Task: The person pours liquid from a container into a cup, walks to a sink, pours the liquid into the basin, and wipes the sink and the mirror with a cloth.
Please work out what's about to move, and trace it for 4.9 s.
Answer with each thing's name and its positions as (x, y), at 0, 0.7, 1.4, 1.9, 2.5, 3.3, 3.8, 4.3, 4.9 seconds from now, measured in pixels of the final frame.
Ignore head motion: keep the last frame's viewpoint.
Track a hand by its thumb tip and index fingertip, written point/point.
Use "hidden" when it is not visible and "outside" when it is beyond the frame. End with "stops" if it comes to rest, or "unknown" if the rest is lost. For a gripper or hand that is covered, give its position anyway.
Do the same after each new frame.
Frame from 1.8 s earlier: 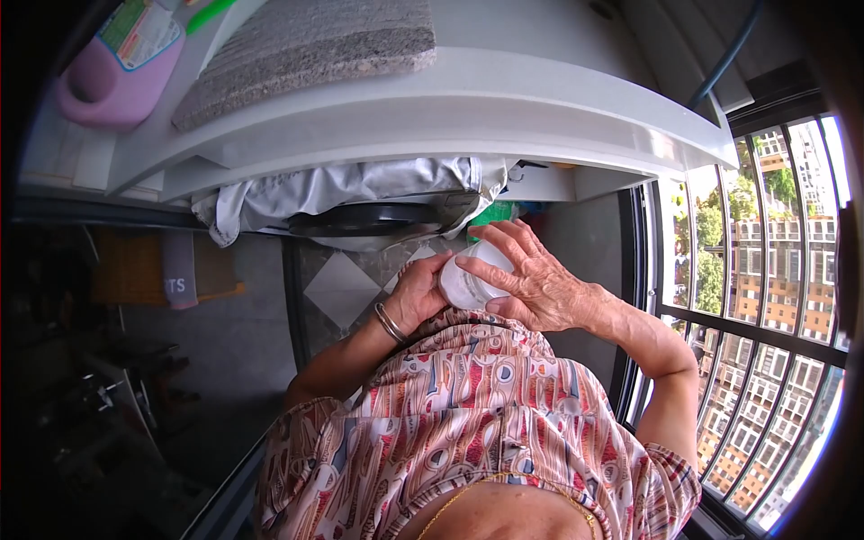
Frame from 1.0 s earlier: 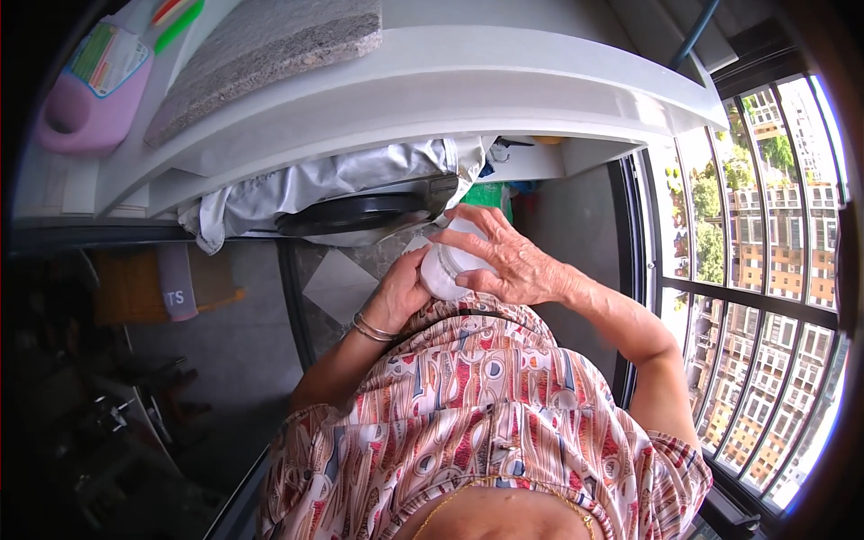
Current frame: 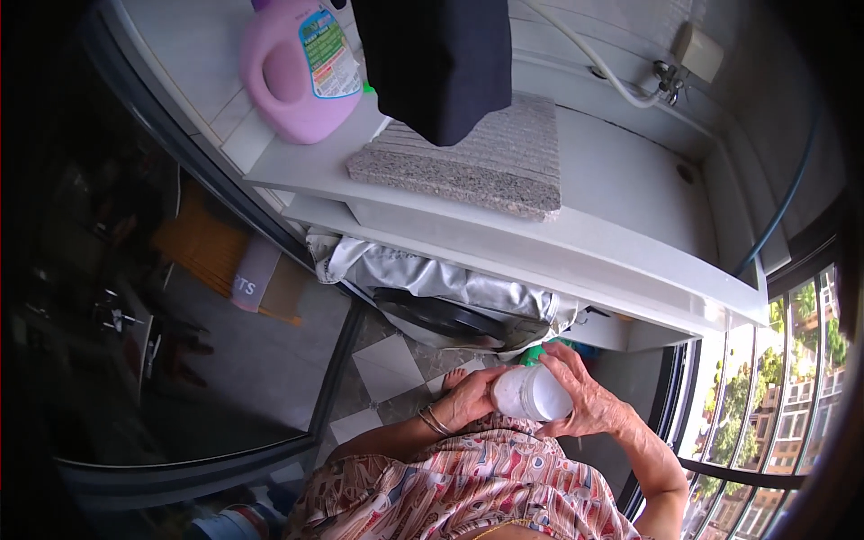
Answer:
clear plastic jar with white lid: (528, 393) (542, 258) (436, 73) (401, 28) hidden hidden hidden hidden hidden
left hand: (505, 366)/(523, 368) (442, 326)/(469, 320) (381, 305)/(398, 301) (347, 326)/(366, 318) (334, 360)/(346, 348) (332, 359)/(347, 346) (325, 346)/(343, 330) (244, 367)/(253, 350) (177, 410)/(175, 393)
right hand: (545, 436)/(540, 357) (600, 241)/(563, 194) (553, 56)/(561, 65) (407, 7)/(433, 7) (340, 25)/(346, 16) (346, 57)/(344, 34) (398, 30)/(398, 13) (374, 69)/(378, 87) (233, 386)/(239, 388)

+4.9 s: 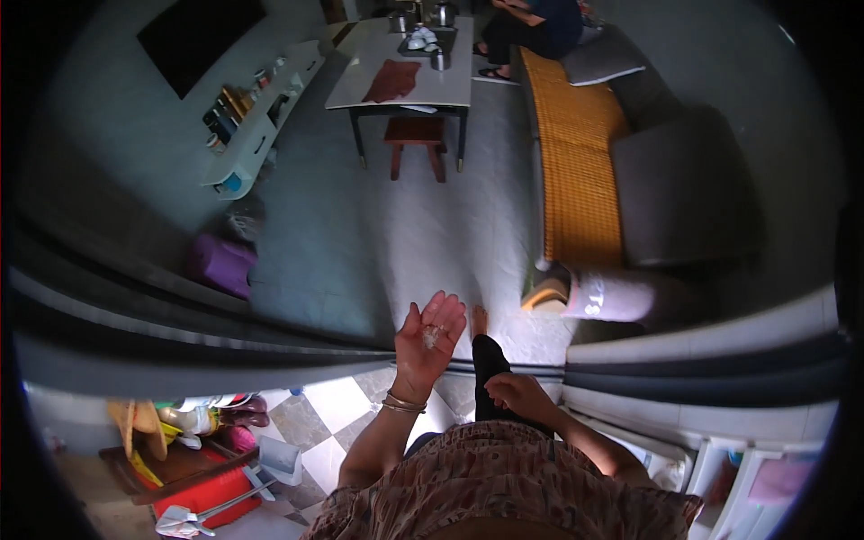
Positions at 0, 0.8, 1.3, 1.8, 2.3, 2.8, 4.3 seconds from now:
left hand: (410, 305)/(439, 295) (274, 179)/(283, 165) (242, 133)/(254, 122) (229, 90)/(240, 84) (269, 47)/(278, 42) (309, 13)/(316, 10) outside
right hand: (494, 389)/(489, 390) (374, 196)/(373, 197) (379, 155)/(383, 158) (338, 133)/(340, 134) (313, 89)/(317, 93) (339, 44)/(341, 47) outside/(371, 1)

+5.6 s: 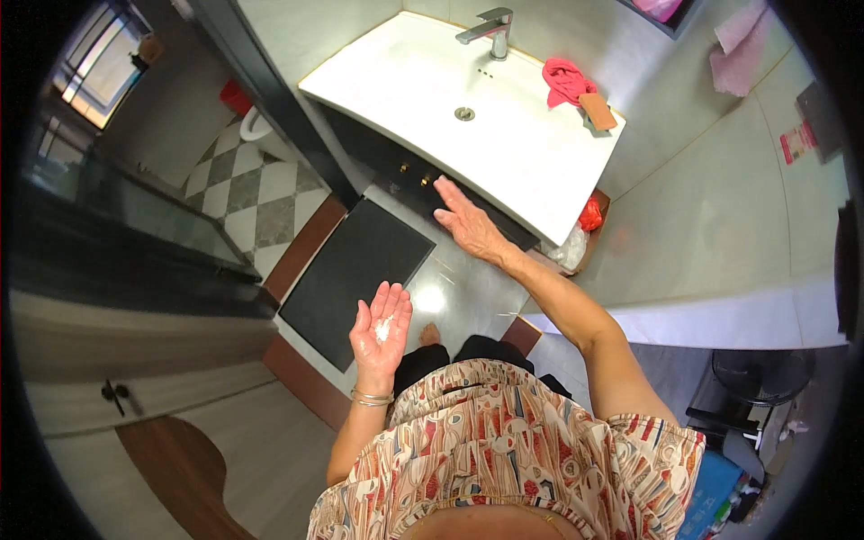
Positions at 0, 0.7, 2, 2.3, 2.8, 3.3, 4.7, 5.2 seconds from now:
left hand: (361, 301)/(384, 285) (341, 152)/(365, 146) (446, 75)/(463, 82) (454, 80)/(463, 82) (436, 92)/(445, 101) (441, 128)/(444, 122) (391, 132)/(395, 109) (389, 147)/(391, 115)
right hand: (440, 214)/(441, 183) (452, 135)/(469, 123) (491, 18)/(483, 26) (506, 25)/(490, 32) (424, 103)/(433, 103) (506, 175)/(519, 152) (430, 120)/(432, 107) (469, 181)/(473, 161)

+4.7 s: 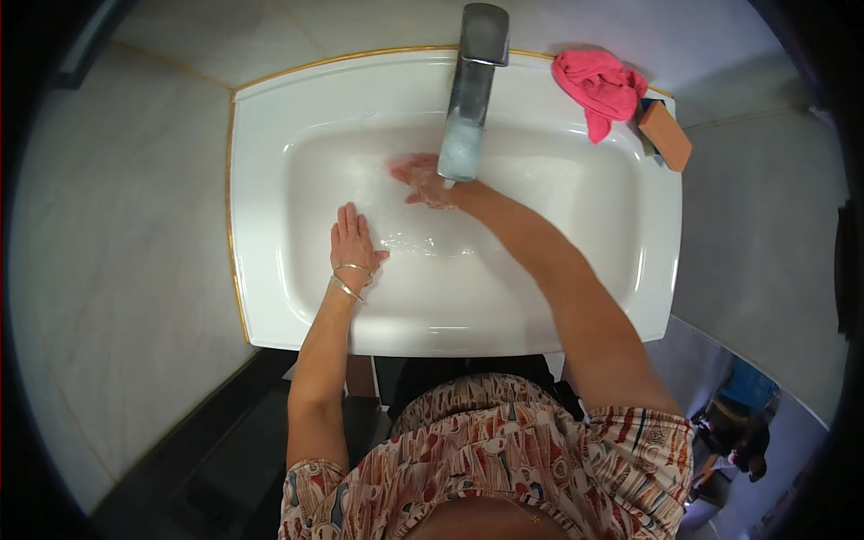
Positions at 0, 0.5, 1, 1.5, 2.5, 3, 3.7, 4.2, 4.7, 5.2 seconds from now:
left hand: (382, 251)/(360, 214) (390, 261)/(358, 214) (385, 266)/(384, 239) (309, 272)/(314, 239) (349, 222)/(339, 189) (454, 256)/(458, 230) (391, 206)/(382, 214) (362, 252)/(357, 221) (292, 283)/(299, 252) (309, 249)/(312, 212)
right hand: (412, 198)/(399, 172) (500, 245)/(489, 213) (479, 274)/(462, 255) (401, 291)/(389, 262) (435, 271)/(415, 250) (526, 282)/(515, 263) (522, 260)/(509, 237) (539, 183)/(521, 166) (502, 149)/(470, 148) (502, 248)/(495, 245)

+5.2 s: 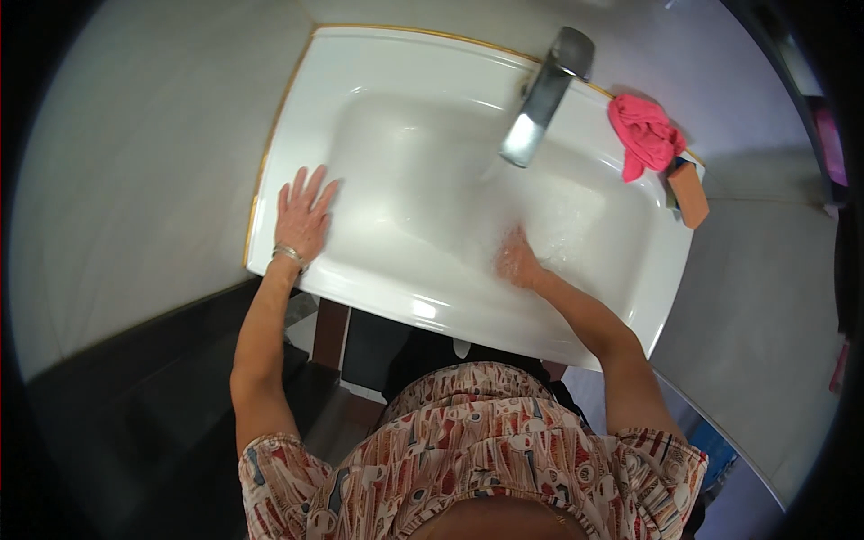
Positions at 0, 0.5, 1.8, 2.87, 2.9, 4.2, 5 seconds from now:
pink cloth: (645, 132) (645, 132) (645, 132) (645, 132) (645, 132) (645, 132) (443, 242)
chrome faucet lever: (572, 53) (572, 53) (512, 73) (518, 82) stops
right hand: (492, 260)/(486, 258) (366, 211)/(368, 196) (512, 140)/(515, 102) (345, 191)/(361, 154) (345, 190)/(360, 153) (463, 271)/(453, 256) (427, 256)/(414, 232)

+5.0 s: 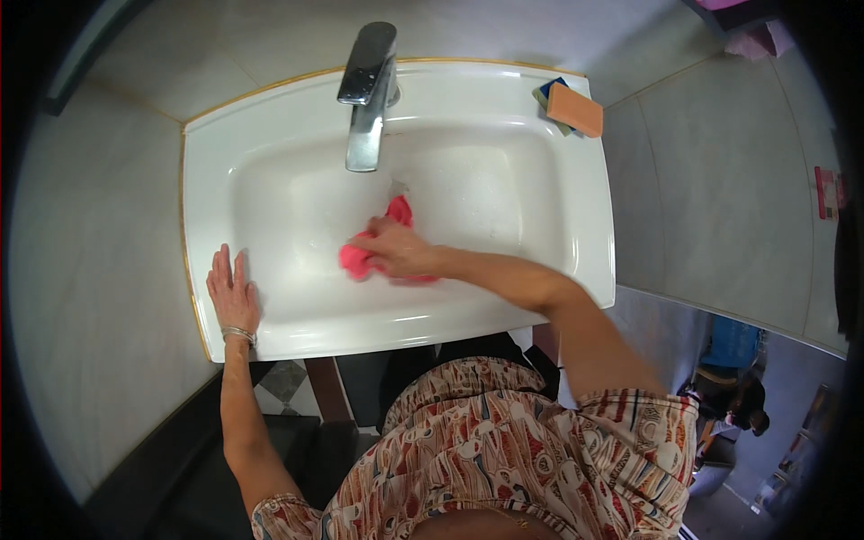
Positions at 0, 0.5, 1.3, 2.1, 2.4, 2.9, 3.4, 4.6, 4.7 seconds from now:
pink cloth: (383, 246) (438, 256) (312, 206) (326, 250) (309, 201) (291, 270) (374, 264) (399, 190) (416, 187)
left hand: (245, 284)/(240, 251) (249, 284)/(244, 247) (255, 291)/(250, 254) (262, 292)/(256, 256) (257, 290)/(253, 249) (268, 279)/(246, 246) (256, 286)/(256, 252) (250, 284)/(253, 252) (249, 285)/(251, 253)
right hand: (374, 265)/(352, 246) (430, 273)/(420, 255) (300, 203)/(300, 188) (316, 259)/(306, 235) (290, 195)/(297, 173) (280, 288)/(280, 269) (371, 282)/(360, 268) (397, 178)/(390, 168) (415, 176)/(409, 166)

